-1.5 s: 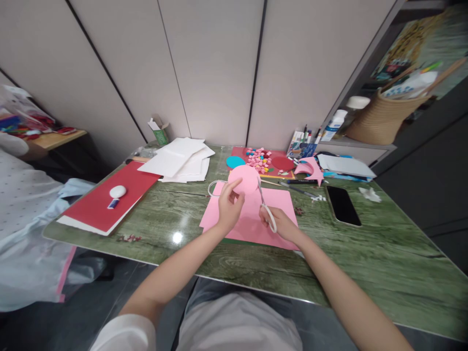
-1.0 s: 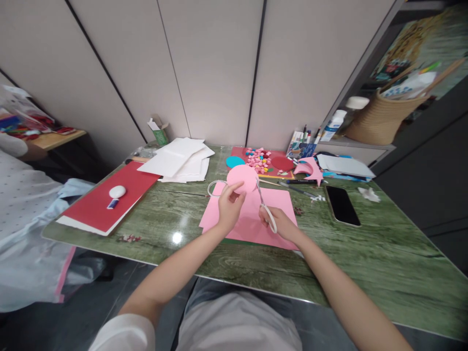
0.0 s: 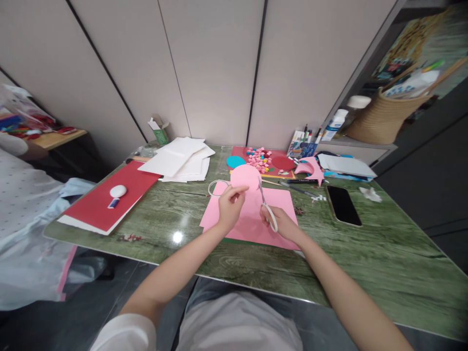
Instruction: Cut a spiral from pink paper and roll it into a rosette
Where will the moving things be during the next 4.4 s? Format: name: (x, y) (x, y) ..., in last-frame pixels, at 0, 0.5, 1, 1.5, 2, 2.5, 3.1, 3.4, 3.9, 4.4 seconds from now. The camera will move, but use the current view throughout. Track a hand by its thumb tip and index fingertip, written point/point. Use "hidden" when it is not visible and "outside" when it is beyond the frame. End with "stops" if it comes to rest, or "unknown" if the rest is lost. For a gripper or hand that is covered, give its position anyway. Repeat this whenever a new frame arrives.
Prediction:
left hand: (244, 193)/(248, 188) (247, 194)/(248, 185) (246, 194)/(248, 185) (243, 192)/(246, 184) (246, 194)/(248, 186) (243, 192)/(247, 185) (244, 191)/(244, 181) stops

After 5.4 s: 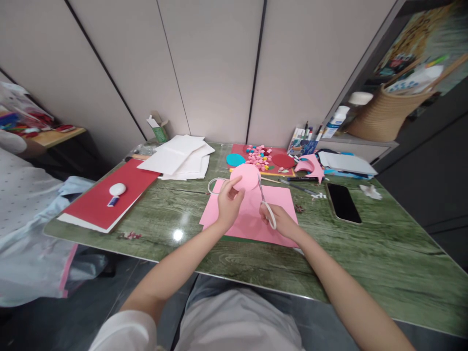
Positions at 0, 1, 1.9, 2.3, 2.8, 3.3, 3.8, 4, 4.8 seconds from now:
white-handled scissors: (264, 201) (265, 201) (265, 201) (265, 201) (266, 200) (276, 197) stops
right hand: (262, 208)/(264, 220) (262, 209)/(266, 220) (262, 208)/(266, 219) (262, 209)/(267, 220) (264, 208)/(272, 219) (273, 205)/(281, 217) (270, 207)/(280, 218) stops

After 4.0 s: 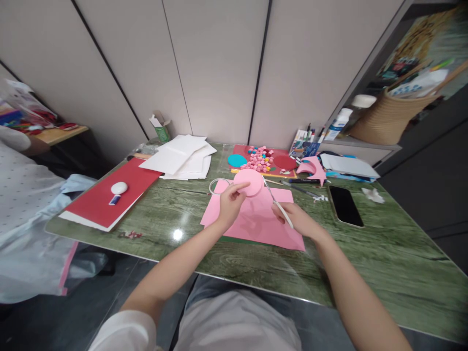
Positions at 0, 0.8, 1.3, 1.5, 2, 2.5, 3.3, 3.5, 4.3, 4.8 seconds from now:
white-handled scissors: (275, 200) (275, 200) (274, 200) (274, 200) (274, 200) (301, 198) (278, 195) (264, 207) (269, 204) (267, 204)
left hand: (245, 193)/(250, 184) (246, 192)/(248, 182) (248, 193)/(249, 182) (248, 193)/(249, 182) (247, 192)/(249, 182) (247, 193)/(248, 182) (246, 189)/(246, 181) (242, 187)/(241, 179) (249, 192)/(249, 184) (247, 191)/(248, 183)
right hand: (272, 208)/(282, 220) (272, 209)/(282, 219) (272, 208)/(281, 220) (272, 208)/(281, 219) (272, 208)/(282, 219) (311, 187)/(299, 197) (276, 201)/(269, 214) (265, 213)/(264, 228) (268, 210)/(269, 223) (267, 209)/(270, 223)

